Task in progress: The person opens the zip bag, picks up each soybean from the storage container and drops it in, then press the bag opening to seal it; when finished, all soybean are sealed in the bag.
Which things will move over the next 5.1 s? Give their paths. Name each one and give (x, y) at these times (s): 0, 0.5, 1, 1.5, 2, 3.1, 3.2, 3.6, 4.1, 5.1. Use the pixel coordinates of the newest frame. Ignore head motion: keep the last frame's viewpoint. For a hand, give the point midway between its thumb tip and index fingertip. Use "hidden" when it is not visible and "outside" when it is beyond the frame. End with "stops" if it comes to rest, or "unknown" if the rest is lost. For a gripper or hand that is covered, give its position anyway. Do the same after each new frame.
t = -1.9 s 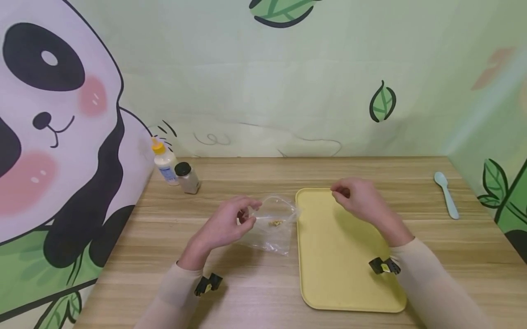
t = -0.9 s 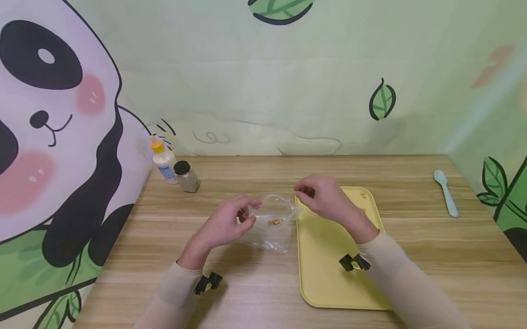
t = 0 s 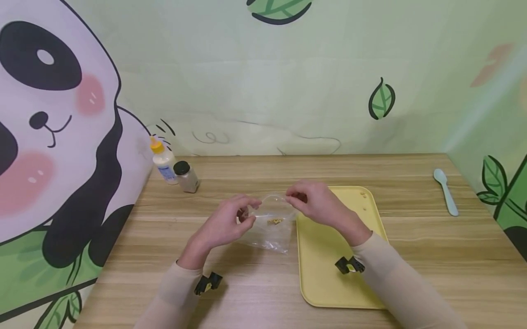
right hand: (282, 197) (298, 191) (316, 191) (326, 190) (335, 192) (350, 199) (351, 199) (353, 203) stops

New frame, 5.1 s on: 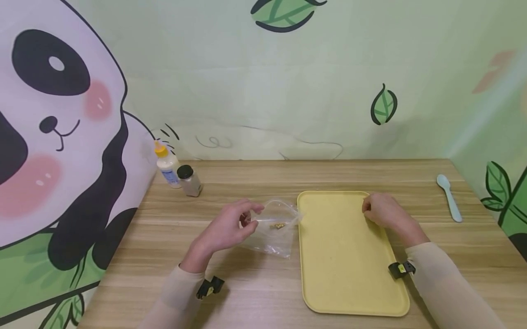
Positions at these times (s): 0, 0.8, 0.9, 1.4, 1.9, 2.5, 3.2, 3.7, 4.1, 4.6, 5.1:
soybean: hidden (359, 204) (358, 202) (352, 198) (344, 193) (323, 189) (295, 195) (282, 203) hidden hidden hidden
right hand: (355, 209) (350, 203) (349, 201) (343, 197) (336, 193) (316, 190) (291, 196) (279, 204) (275, 206) (286, 201) (311, 191)

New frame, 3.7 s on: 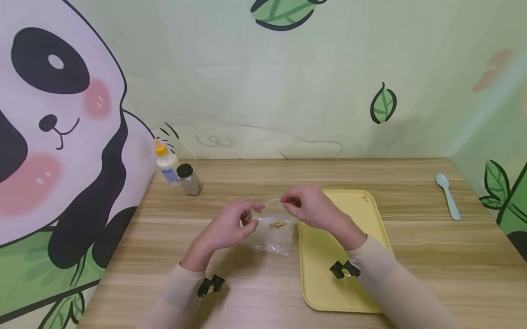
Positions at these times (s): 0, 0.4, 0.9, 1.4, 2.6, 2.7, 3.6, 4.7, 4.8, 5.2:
right hand: (278, 202) (274, 204) (286, 200) (311, 190) (351, 190) (353, 192) (355, 197) stops

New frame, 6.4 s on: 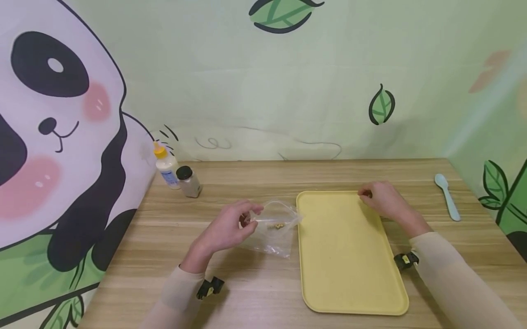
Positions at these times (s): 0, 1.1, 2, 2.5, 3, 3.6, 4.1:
soybean: (359, 195) (337, 192) (302, 197) (287, 206) hidden hidden hidden
right hand: (349, 193) (330, 191) (297, 197) (283, 205) (289, 203) (318, 190) (336, 187)

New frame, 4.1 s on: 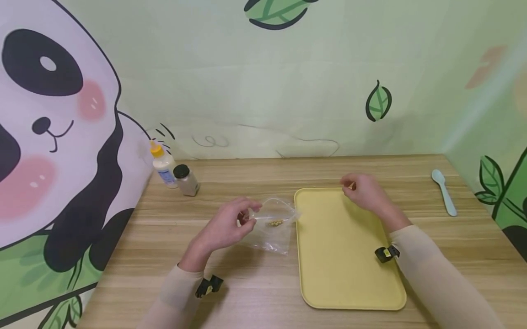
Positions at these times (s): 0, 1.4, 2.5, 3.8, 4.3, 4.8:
soybean: hidden hidden hidden (322, 186) (300, 191) (282, 204)
right hand: (333, 184) (347, 192) (345, 192) (315, 184) (296, 191) (279, 203)

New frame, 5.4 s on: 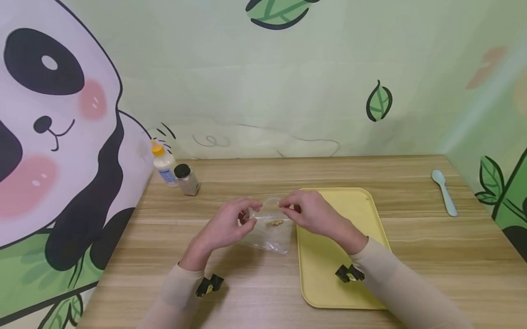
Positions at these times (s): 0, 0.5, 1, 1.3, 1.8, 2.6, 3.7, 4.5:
right hand: (277, 206) (297, 193) (319, 185) (330, 183) (343, 186) (353, 193) (353, 194) (345, 190)

